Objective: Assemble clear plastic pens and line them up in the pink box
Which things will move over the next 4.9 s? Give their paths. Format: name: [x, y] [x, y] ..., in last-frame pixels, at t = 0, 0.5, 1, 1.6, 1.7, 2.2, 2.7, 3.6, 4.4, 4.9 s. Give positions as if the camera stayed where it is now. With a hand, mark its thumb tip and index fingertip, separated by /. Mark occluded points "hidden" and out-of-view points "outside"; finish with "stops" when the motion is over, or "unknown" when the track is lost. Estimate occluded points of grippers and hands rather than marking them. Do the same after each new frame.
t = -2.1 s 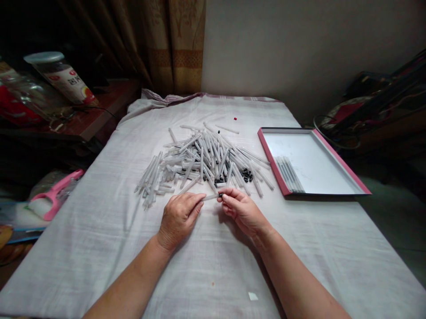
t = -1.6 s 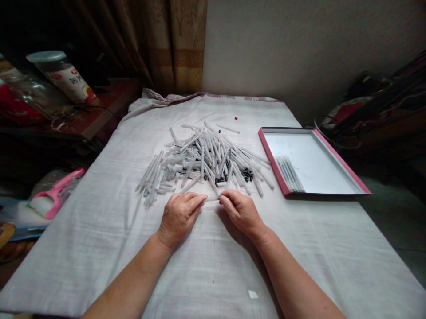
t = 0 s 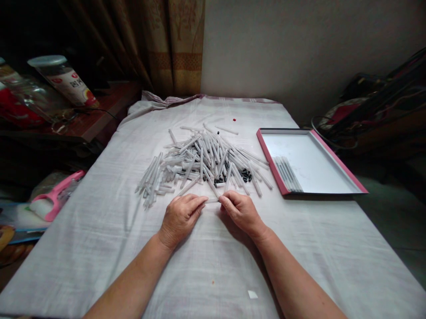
clear plastic pen: [206, 201] [207, 201] [208, 200] [211, 200] [212, 200] [219, 202] [259, 190] [234, 205] [226, 213] [269, 184]
clear pen cap: hidden hidden hidden hidden hidden hidden hidden [208, 199] [213, 212] hidden
left hand: [203, 206]/[208, 199] [204, 206]/[207, 198] [203, 204]/[203, 203] [202, 204]/[201, 207] [202, 204]/[201, 206] [213, 204]/[211, 200] [222, 188]/[219, 183] [208, 202]/[212, 197] [215, 214]/[221, 210] [208, 202]/[207, 185]
right hand: [220, 198]/[222, 208] [223, 199]/[219, 199] [225, 194]/[227, 203] [230, 192]/[232, 204] [229, 192]/[232, 205] [225, 206]/[219, 202] [257, 195]/[249, 188] [241, 208]/[230, 203] [235, 216]/[226, 215] [268, 189]/[262, 185]

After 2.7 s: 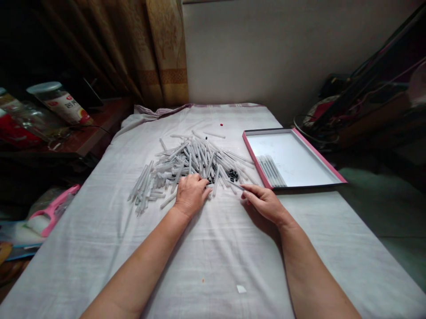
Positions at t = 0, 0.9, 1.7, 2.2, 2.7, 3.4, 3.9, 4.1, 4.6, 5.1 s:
clear plastic pen: [244, 189] [218, 203] [213, 212] [250, 182] [282, 165] [277, 171] stops
clear plastic pen: [216, 182] [216, 182] [216, 182] [216, 182] [216, 182] [216, 182] [216, 182] [212, 187] [213, 194] [188, 197]
clear pen cap: hidden [196, 200] [202, 212] hidden hidden hidden hidden hidden hidden hidden
left hand: [211, 190]/[208, 185] [195, 203]/[200, 199] [204, 214]/[209, 210] [196, 203]/[196, 187] [198, 207]/[204, 199] [199, 208]/[205, 202] [199, 208]/[205, 202] [199, 208]/[205, 203] [198, 211]/[206, 201] [189, 201]/[193, 196]
right hand: [243, 193]/[237, 187] [225, 207]/[217, 203] [222, 214]/[214, 215] [250, 186]/[246, 184] [286, 170]/[286, 171] [284, 174]/[284, 171] [220, 195]/[216, 191] [209, 200]/[210, 198] [226, 198]/[222, 196] [209, 195]/[201, 186]

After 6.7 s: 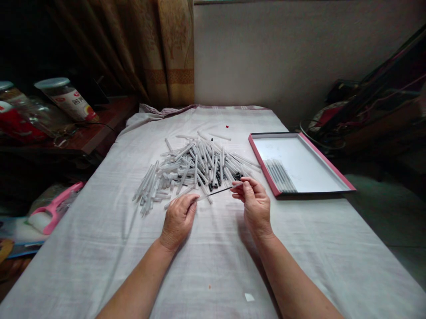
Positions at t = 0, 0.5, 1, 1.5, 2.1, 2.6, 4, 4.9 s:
clear plastic pen: [195, 200] [196, 199] [193, 202] [194, 201] [201, 202] [204, 203] stops
small black pen end plug: hidden hidden hidden [216, 186] [219, 200] [218, 201] hidden hidden
left hand: [194, 203]/[199, 198] [195, 202]/[198, 195] [195, 203]/[200, 197] [196, 203]/[200, 197] [201, 207]/[205, 201] [202, 207]/[207, 202] [204, 210]/[210, 204] [204, 210]/[209, 204]
right hand: [245, 180]/[241, 180] [217, 197]/[210, 189] [215, 191]/[212, 190] [217, 190]/[215, 189] [220, 203]/[214, 200] [220, 203]/[213, 197] [220, 203]/[220, 212] [221, 204]/[218, 208]

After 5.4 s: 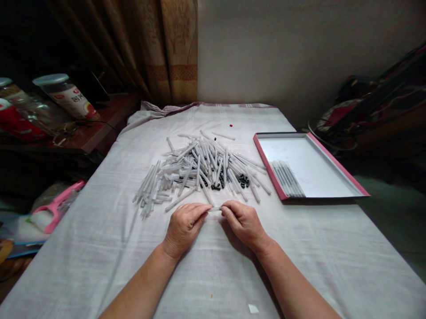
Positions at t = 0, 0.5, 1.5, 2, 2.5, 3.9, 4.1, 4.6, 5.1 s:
clear plastic pen: [210, 209] [213, 208] [214, 207] [220, 207] [220, 205] [211, 214] [212, 211] [307, 163] [299, 177]
clear pen cap: hidden hidden hidden hidden [188, 196] [197, 211] [198, 207] hidden hidden
left hand: [207, 214]/[213, 208] [201, 210]/[199, 216] [198, 207]/[198, 197] [160, 197]/[155, 195] [187, 199]/[188, 194] [206, 211]/[202, 212] [205, 207]/[203, 207] stops
right hand: [223, 208]/[221, 214] [233, 202]/[230, 211] [220, 212]/[217, 209] [222, 210]/[219, 207] [225, 210]/[216, 204] [219, 217]/[213, 217] [218, 217]/[212, 216] [308, 169]/[306, 168] [302, 176]/[301, 175]

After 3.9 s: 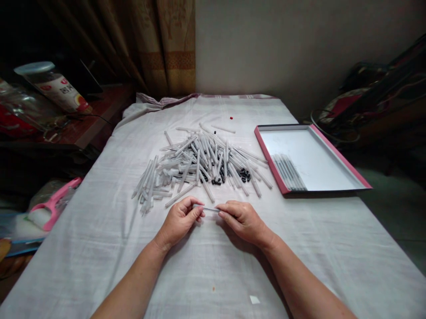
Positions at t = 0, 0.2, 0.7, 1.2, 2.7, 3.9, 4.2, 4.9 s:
clear plastic pen: [212, 209] [212, 206] [309, 156] [300, 170] stops
clear plastic pen: [255, 184] [255, 184] [255, 184] [255, 184] [255, 184] [202, 199] stops
black ink refill: hidden hidden hidden hidden hidden hidden [238, 180] [243, 189]
left hand: [207, 207]/[203, 208] [206, 203]/[203, 202] [205, 203]/[203, 197] [205, 204]/[203, 199] [206, 206]/[206, 201] [202, 205]/[204, 193] stops
right hand: [220, 212]/[214, 212] [219, 212]/[212, 211] [310, 163]/[309, 161] [304, 169]/[303, 169] [257, 191]/[262, 193] [235, 186]/[238, 186] [241, 182]/[240, 184] [273, 176]/[271, 177]

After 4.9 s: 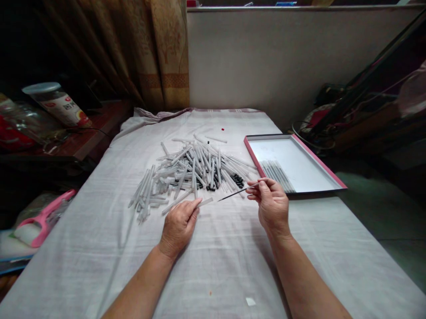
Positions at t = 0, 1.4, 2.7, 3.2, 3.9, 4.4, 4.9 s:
small black pen end plug: hidden [213, 188] [218, 204] [218, 207] hidden hidden hidden
left hand: [197, 210]/[201, 200] [198, 211]/[203, 201] [200, 213]/[205, 203] [199, 214]/[206, 205] stops
right hand: [260, 179]/[258, 181] [213, 191]/[213, 191] [218, 206]/[216, 203] [220, 207]/[217, 209] [220, 208]/[221, 214] stops

